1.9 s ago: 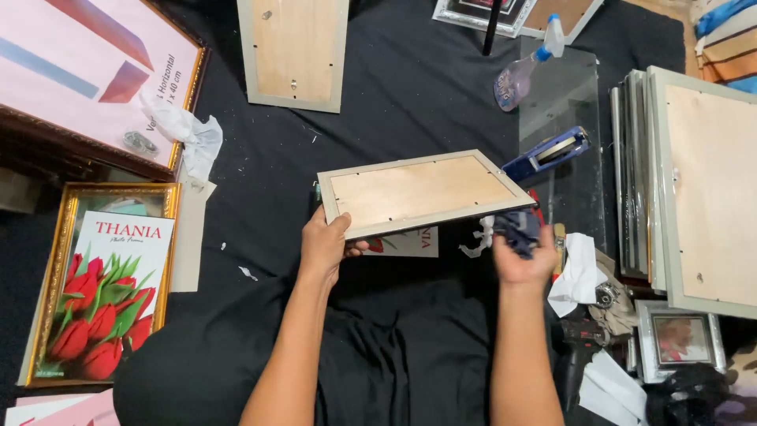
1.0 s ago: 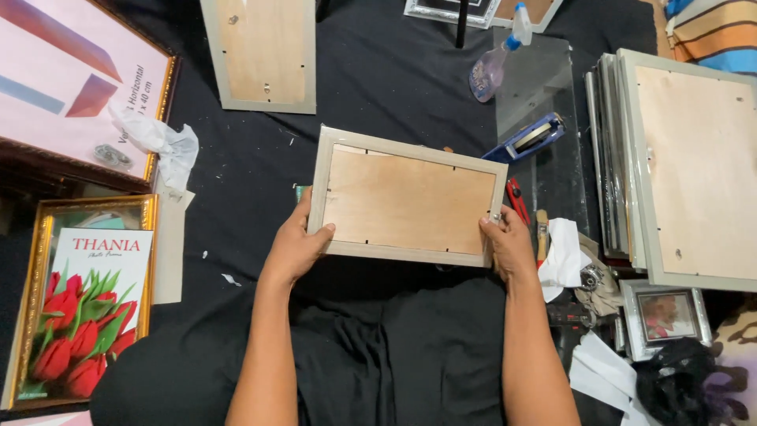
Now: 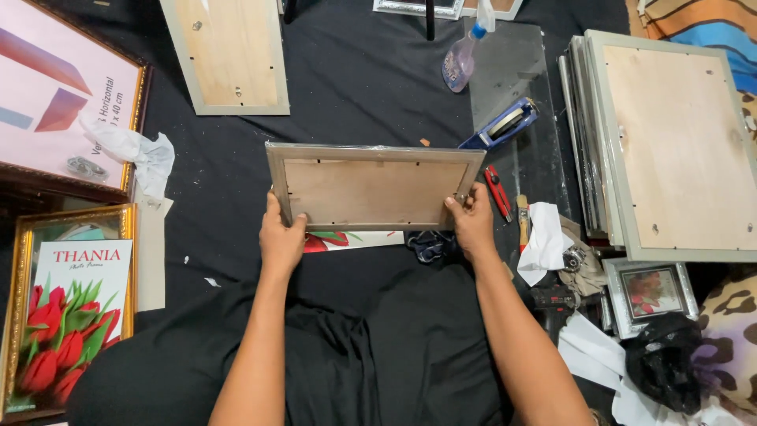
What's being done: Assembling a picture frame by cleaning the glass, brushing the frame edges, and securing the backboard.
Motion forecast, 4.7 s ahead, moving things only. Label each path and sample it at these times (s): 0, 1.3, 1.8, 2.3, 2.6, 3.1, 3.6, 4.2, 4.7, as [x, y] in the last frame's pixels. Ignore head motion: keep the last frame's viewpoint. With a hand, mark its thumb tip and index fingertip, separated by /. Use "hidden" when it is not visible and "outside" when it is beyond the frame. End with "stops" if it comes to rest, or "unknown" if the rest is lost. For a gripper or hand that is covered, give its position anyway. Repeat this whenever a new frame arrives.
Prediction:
dark picture frame with wooden backboard: [374, 188] [348, 194] [351, 198] [332, 181] [344, 178] [360, 187] [348, 197] [339, 196] [278, 185]
tulip insert card with brown back: [349, 240] [349, 240] [349, 240] [349, 240] [349, 240] [349, 240] [298, 208] hidden hidden
left hand: [306, 216]/[274, 191] [276, 206]/[273, 197] [279, 206]/[273, 196] [272, 201]/[265, 192] [294, 206]/[280, 201] [275, 209]/[309, 210] [306, 234]/[270, 230] [341, 229]/[344, 212] [295, 239]/[315, 226]
right hand: [448, 199]/[460, 188] [423, 198]/[435, 187] [435, 191]/[450, 191] [376, 238]/[376, 190] [371, 225]/[373, 183] [362, 226]/[357, 195] [354, 237]/[350, 202] [358, 238]/[354, 201] [307, 239]/[298, 202]

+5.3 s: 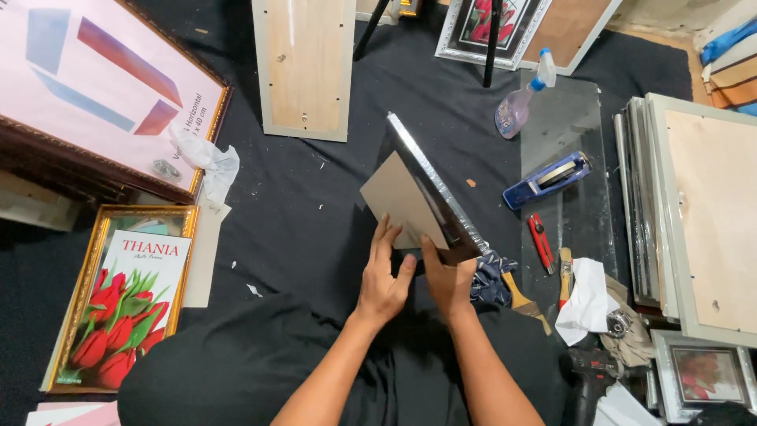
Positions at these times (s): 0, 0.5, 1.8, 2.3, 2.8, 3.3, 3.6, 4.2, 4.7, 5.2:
dark picture frame with wooden backboard: [433, 189] [441, 182] [390, 175] [342, 82] [274, 58] [282, 53] [287, 57] [295, 60] [293, 62] [288, 67]
tulip insert card with brown back: [402, 201] [415, 198] [363, 213] [320, 113] [260, 73] [269, 67] [279, 70] [289, 76] [289, 79] [290, 82]
left hand: [412, 255]/[401, 226] [426, 263]/[409, 234] [329, 197]/[327, 201] [279, 179]/[246, 169] [314, 198]/[287, 184] [318, 194]/[299, 180] [315, 193]/[300, 179] [296, 179]/[300, 177] [290, 176]/[298, 176] [281, 173]/[283, 177]
right hand: [422, 233]/[434, 223] [424, 242]/[431, 239] [401, 230]/[417, 214] [361, 129]/[375, 120] [301, 75]/[311, 75] [306, 71]/[319, 67] [312, 72]/[331, 66] [318, 74]/[340, 68] [315, 74]/[346, 65] [304, 236]/[317, 233]

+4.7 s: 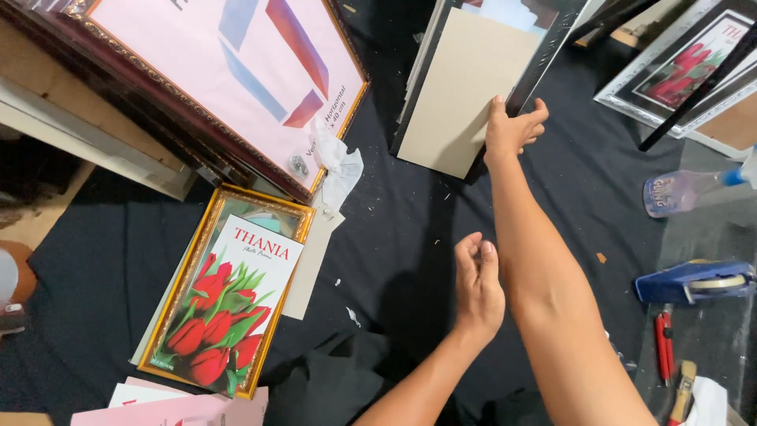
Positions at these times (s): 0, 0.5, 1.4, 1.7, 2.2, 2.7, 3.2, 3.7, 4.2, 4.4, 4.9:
gold frame with tulip picture: [227, 291] [227, 291] [227, 291] [223, 286] [225, 297] [228, 298] [225, 316] [212, 333] [206, 356] [326, 289] [520, 290]
left hand: [489, 244]/[481, 236] [481, 239]/[462, 230] [246, 398]/[221, 363] [253, 389]/[226, 365] [217, 386]/[186, 401] [222, 380]/[206, 398] [187, 401]/[203, 403] [177, 425]/outside outside outside/[154, 393] [515, 323]/[501, 295]
right hand: [498, 97]/[538, 99] [457, 299]/[466, 296] [399, 408]/[393, 405] [396, 404]/[392, 399] [394, 402]/[385, 415] outside [301, 354]/[313, 327] [362, 371]/[353, 354] [479, 359]/[463, 342] [568, 367]/[540, 335] [601, 344]/[610, 331]

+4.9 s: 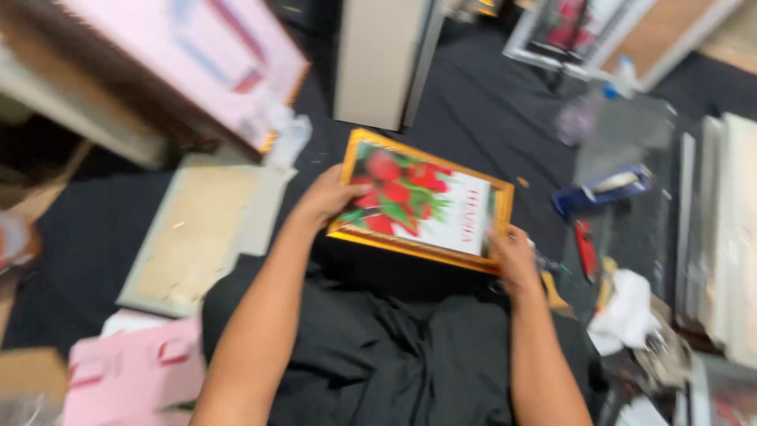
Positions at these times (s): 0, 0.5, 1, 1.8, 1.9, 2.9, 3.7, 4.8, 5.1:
gold frame with tulip picture: [422, 201] [405, 214] [420, 220] [425, 224] [427, 224] [424, 221] [420, 217] [416, 209] [414, 212]
wide paintbrush with red-tipped handle: [554, 293] [554, 293] [554, 293] [554, 293] [567, 298] [522, 207] [519, 254] [477, 240] [465, 227]
left hand: [377, 194]/[371, 180] [359, 210]/[338, 205] [364, 216]/[352, 213] [380, 218]/[356, 208] [385, 222]/[361, 203] [428, 289]/[430, 251] [422, 287]/[426, 249] [408, 284]/[423, 249] [411, 274]/[421, 248]
right hand: [492, 232]/[505, 225] [465, 233]/[478, 230] [480, 237]/[490, 231] [563, 257]/[566, 252] [560, 288]/[574, 290] [527, 208]/[527, 206] [534, 248]/[531, 260] [481, 244]/[482, 244] [478, 231]/[472, 227]

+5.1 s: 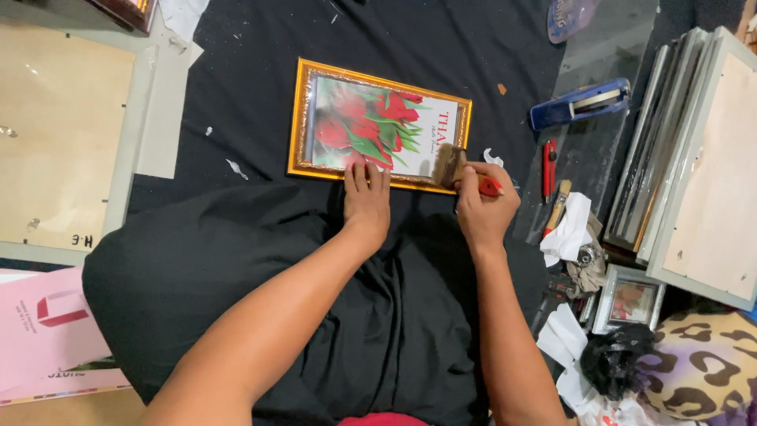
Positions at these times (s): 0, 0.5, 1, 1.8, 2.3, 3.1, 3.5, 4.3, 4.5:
gold frame with tulip picture: [381, 127] [373, 126] [394, 138] [384, 141] [387, 141] [405, 146] [404, 145] [403, 153] [393, 144]
wide paintbrush with red-tipped handle: [461, 173] [317, 174] [311, 180] [345, 64] [492, 125] [512, 193] [538, 175] [533, 226] [533, 226]
small white tissue scrap: [492, 157] [492, 157] [492, 157] [492, 157] [492, 157] [492, 157] [492, 157] [535, 155] [502, 171]
left hand: [373, 203]/[385, 171] [422, 140]/[396, 123] [400, 214]/[402, 191] [394, 202]/[401, 178] [390, 215]/[396, 179] [402, 232]/[408, 181] [405, 231]/[408, 180] [382, 162]/[363, 121] [392, 205]/[391, 159]
right hand: [469, 171]/[463, 166] [337, 176]/[337, 169] [311, 180]/[309, 174] [353, 51]/[353, 47] [506, 116]/[505, 114] [545, 175]/[531, 188] [536, 170]/[552, 168] [537, 161]/[542, 155] [467, 176]/[465, 164]

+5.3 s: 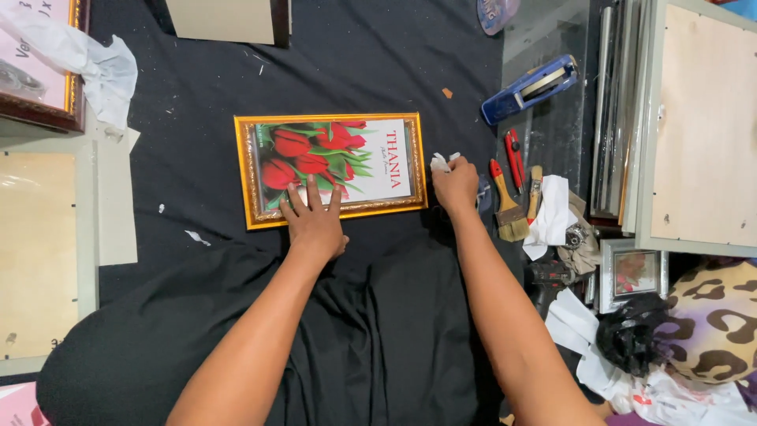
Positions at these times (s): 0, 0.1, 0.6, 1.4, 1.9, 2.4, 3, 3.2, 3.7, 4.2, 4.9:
gold frame with tulip picture: [331, 169] [332, 170] [330, 165] [329, 165] [322, 143] [320, 138] [317, 143] stops
small white tissue scrap: [442, 162] [442, 159] [479, 121] [427, 143] [414, 134] [408, 167] [324, 84] [267, 71] [222, 108] [225, 162] [205, 161]
left hand: [344, 238]/[334, 189] [344, 239]/[334, 188] [350, 241]/[344, 191] [344, 223]/[351, 188] [328, 202]/[335, 181] [328, 213]/[341, 181] [333, 214]/[341, 185] [338, 217]/[342, 190] [349, 208]/[349, 186] [353, 198]/[353, 178] [234, 187]/[208, 169]
right hand: [437, 170]/[446, 171] [439, 168]/[454, 159] [491, 114]/[490, 111] [430, 154]/[431, 137] [427, 137]/[424, 125] [396, 204]/[408, 172] [285, 115]/[309, 93] [223, 112]/[247, 83] [217, 177]/[219, 132] [213, 227]/[231, 183] [395, 193]/[426, 166]

